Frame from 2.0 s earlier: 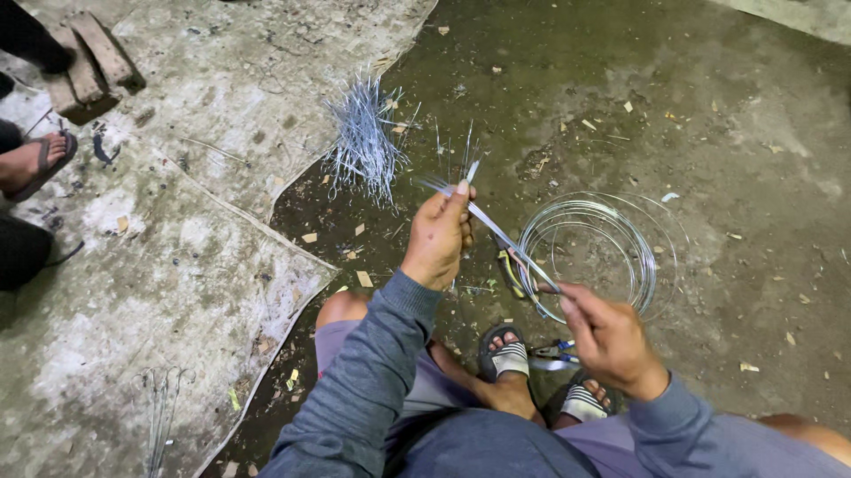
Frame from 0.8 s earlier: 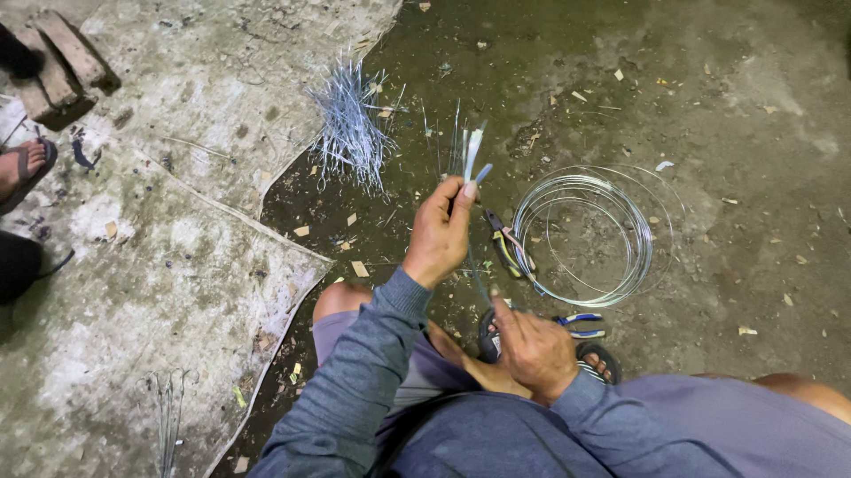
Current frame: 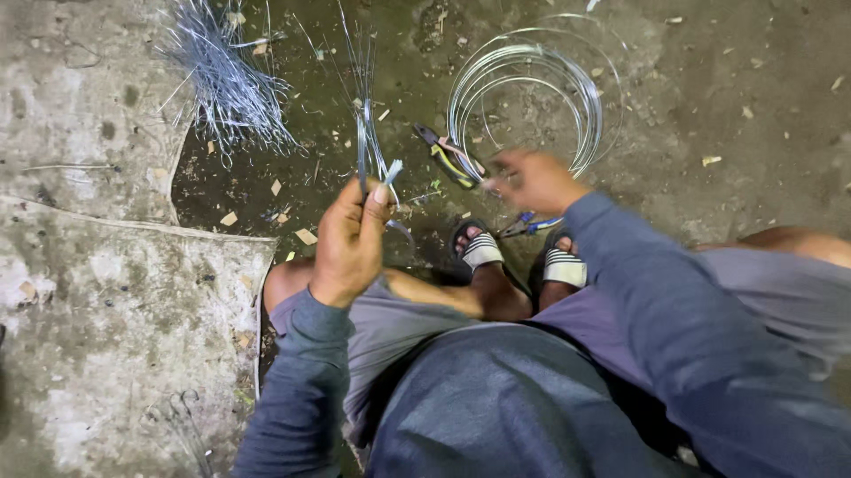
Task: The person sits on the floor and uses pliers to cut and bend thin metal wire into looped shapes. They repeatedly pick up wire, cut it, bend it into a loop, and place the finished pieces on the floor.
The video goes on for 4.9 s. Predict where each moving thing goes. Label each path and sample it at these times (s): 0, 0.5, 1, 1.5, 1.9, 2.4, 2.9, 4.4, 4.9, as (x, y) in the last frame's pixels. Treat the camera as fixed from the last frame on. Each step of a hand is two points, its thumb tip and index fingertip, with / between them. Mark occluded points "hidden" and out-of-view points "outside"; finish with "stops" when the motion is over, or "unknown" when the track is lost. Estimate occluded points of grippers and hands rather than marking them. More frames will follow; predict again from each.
bundle of thin metal wires: (388, 223) (373, 211) (375, 213) (392, 219) (398, 225) (421, 214) (425, 218) (412, 215) (413, 216)
blue and cream handled pliers: (529, 226) (515, 210) (519, 211) (474, 80) (456, 151) (463, 100) (466, 112) (462, 152) (457, 169)
left hand: (383, 191)/(390, 202) (395, 206)/(390, 210) (401, 213)/(389, 223) (420, 220)/(411, 226) (424, 225)/(414, 229) (443, 224)/(431, 216) (429, 215)/(441, 224) (417, 213)/(422, 235) (417, 210)/(422, 231)
right hand: (489, 193)/(493, 168) (529, 194)/(526, 188) (535, 218)/(525, 188) (489, 125)/(475, 111) (475, 172)/(467, 154) (448, 164)/(446, 128) (445, 171)/(440, 128) (470, 176)/(459, 156) (469, 186)/(460, 160)

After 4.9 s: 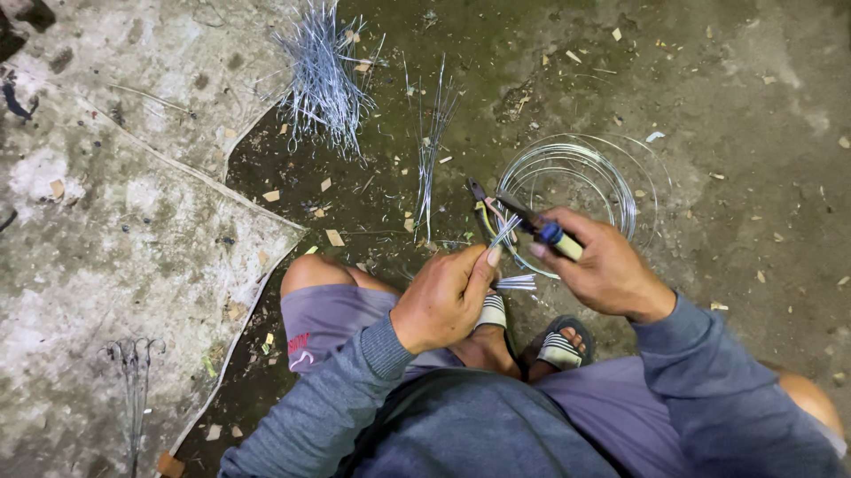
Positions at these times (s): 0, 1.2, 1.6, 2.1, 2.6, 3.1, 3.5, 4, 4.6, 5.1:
bundle of thin metal wires: (487, 255) (486, 254) (489, 255) (485, 254) (482, 255) (479, 255) (482, 250) (511, 267) stops
blue and cream handled pliers: (547, 231) (543, 227) (528, 239) (530, 236) (516, 243) (532, 298) (556, 328) stops
left hand: (496, 252)/(487, 272) (496, 250)/(488, 269) (496, 250)/(487, 272) (495, 250)/(487, 269) (491, 249)/(484, 269) (486, 238)/(483, 254) (487, 237)/(484, 254) (520, 274)/(511, 288) (519, 284)/(524, 285) (526, 290)/(522, 269)
right hand: (536, 249)/(535, 224) (526, 248)/(520, 225) (523, 251)/(516, 225) (522, 256)/(510, 226) (518, 261)/(509, 227) (543, 308)/(549, 303) (526, 271)/(510, 239) (531, 268)/(517, 257) (539, 256)/(528, 257) (543, 252)/(532, 253)

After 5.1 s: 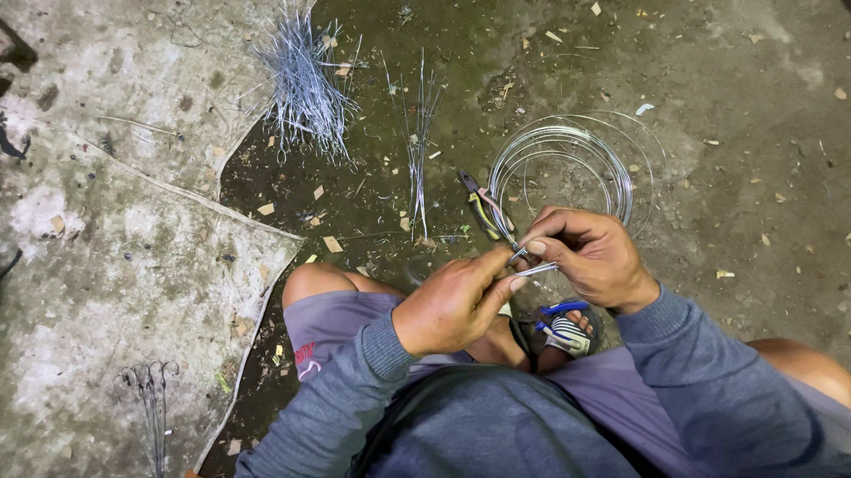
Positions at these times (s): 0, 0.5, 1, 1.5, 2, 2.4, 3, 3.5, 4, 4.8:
bundle of thin metal wires: (508, 270) (502, 261) (500, 258) (504, 259) (487, 298) (471, 302) (456, 309) (450, 310) (450, 288) (430, 279)
blue and cream handled pliers: (556, 319) (556, 319) (556, 319) (556, 319) (556, 319) (556, 319) (546, 317) (542, 318) (535, 194) (516, 241)
left hand: (523, 286)/(517, 265) (508, 269)/(508, 261) (509, 270)/(509, 256) (508, 273)/(508, 283) (507, 261)/(512, 288) (492, 255)/(496, 279) (476, 257)/(485, 276) (470, 256)/(481, 273) (471, 253)/(479, 272) (424, 220)/(438, 234)
right hand: (538, 246)/(527, 247) (540, 258)/(529, 239) (528, 247)/(521, 245) (521, 256)/(503, 243) (528, 254)/(515, 247) (540, 288)/(547, 267) (559, 327)/(560, 305) (552, 330)/(561, 317) (545, 232)/(542, 213) (518, 256)/(534, 254)

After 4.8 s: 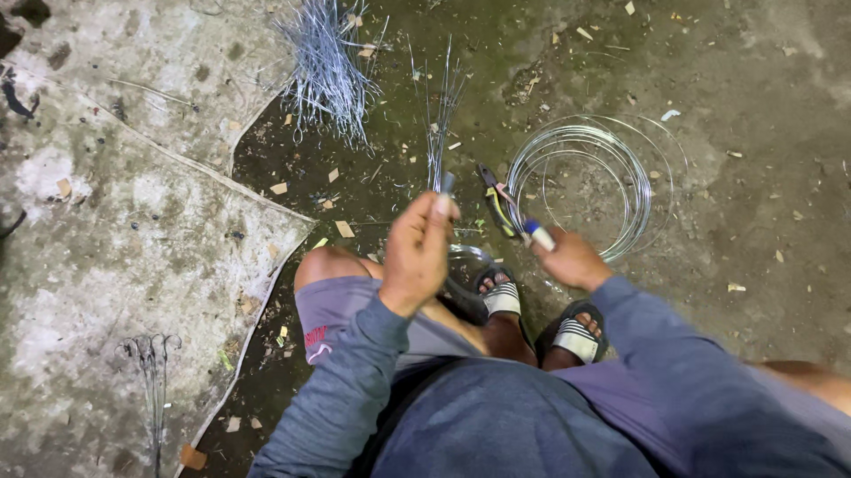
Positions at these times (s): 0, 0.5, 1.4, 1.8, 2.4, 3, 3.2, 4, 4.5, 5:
bundle of thin metal wires: (445, 266) (435, 246) (451, 246) (451, 236) (460, 236) (452, 231) (458, 242) (468, 229) (465, 233) (457, 232)
blue and cream handled pliers: (533, 231) (495, 293) stops
left hand: (443, 204)/(456, 220) (394, 168)/(411, 182) (418, 166)/(431, 177) (414, 162)/(429, 166) (401, 149)/(421, 166) (389, 127)/(409, 140) (387, 123)/(406, 136) (425, 161)/(443, 170) (419, 168)/(440, 173) (416, 159)/(432, 177)
right hand: (528, 246)/(544, 246) (534, 214)/(527, 200) (452, 249)/(450, 267) (456, 241)/(457, 256) (460, 241)/(458, 261) (460, 239)/(459, 260) (463, 247)/(462, 268) (475, 242)/(479, 263) (470, 244)/(470, 264) (461, 241)/(459, 263)

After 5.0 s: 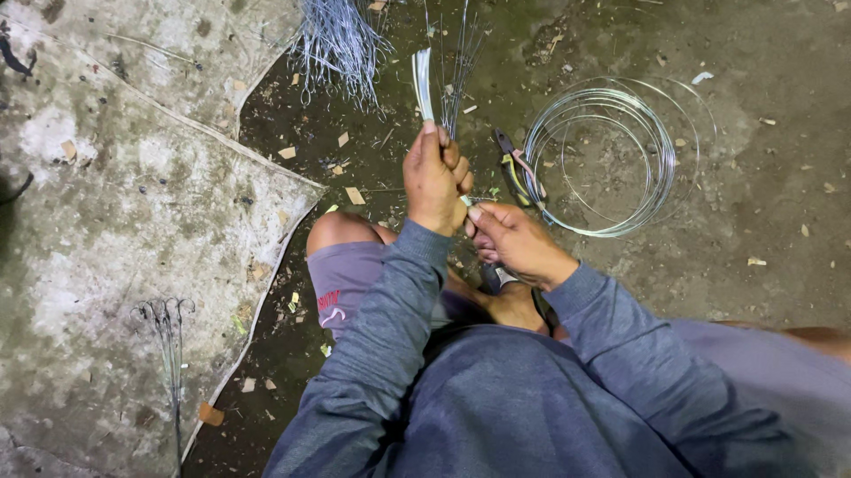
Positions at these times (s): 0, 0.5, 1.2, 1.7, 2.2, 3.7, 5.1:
bundle of thin metal wires: (468, 204) (462, 200) (465, 210) (462, 209) (459, 212) (460, 211) (449, 210)
left hand: (426, 125)/(443, 145) (409, 108)/(428, 126) (400, 106)/(417, 121) (391, 109)/(407, 123) (379, 107)/(395, 117) (365, 101)/(381, 115) (383, 111)/(398, 108)
right hand: (472, 214)/(470, 236) (477, 219)/(472, 238) (486, 234)/(483, 252) (488, 244)/(494, 265) (495, 255)/(498, 276) (518, 269)/(515, 287) (528, 281)/(530, 284)

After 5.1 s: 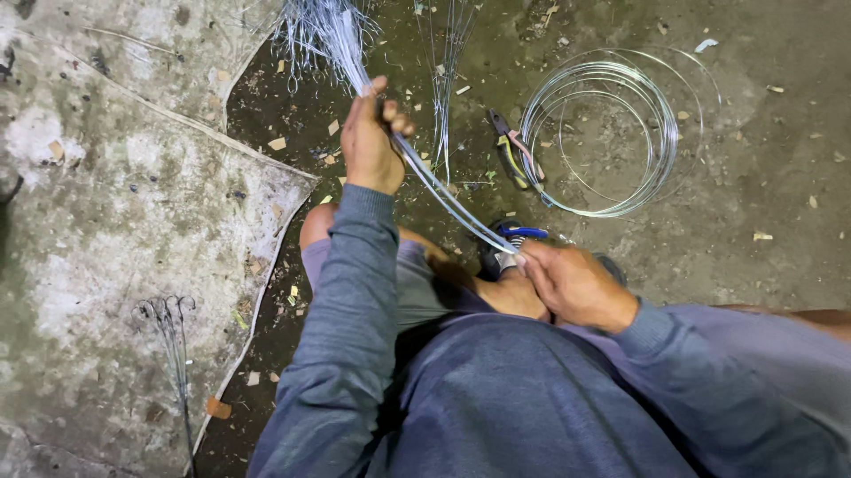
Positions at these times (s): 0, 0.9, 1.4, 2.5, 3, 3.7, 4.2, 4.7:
bundle of thin metal wires: (439, 193) (492, 281) (496, 285) (561, 289) (554, 287) (544, 302) (534, 323) (511, 287)
left hand: (366, 92)/(382, 88) (511, 294)/(508, 293) (506, 296)/(522, 277) (538, 297)/(548, 310) (520, 293)/(500, 308) (511, 307)/(494, 324) (492, 331)/(478, 345) (507, 307)/(487, 297)
right hand: (523, 263)/(525, 265) (542, 294)/(514, 273) (540, 296)/(545, 298) (616, 310)/(617, 288) (610, 302)/(632, 269) (603, 325)/(631, 298) (600, 333)/(620, 305) (540, 301)/(554, 269)

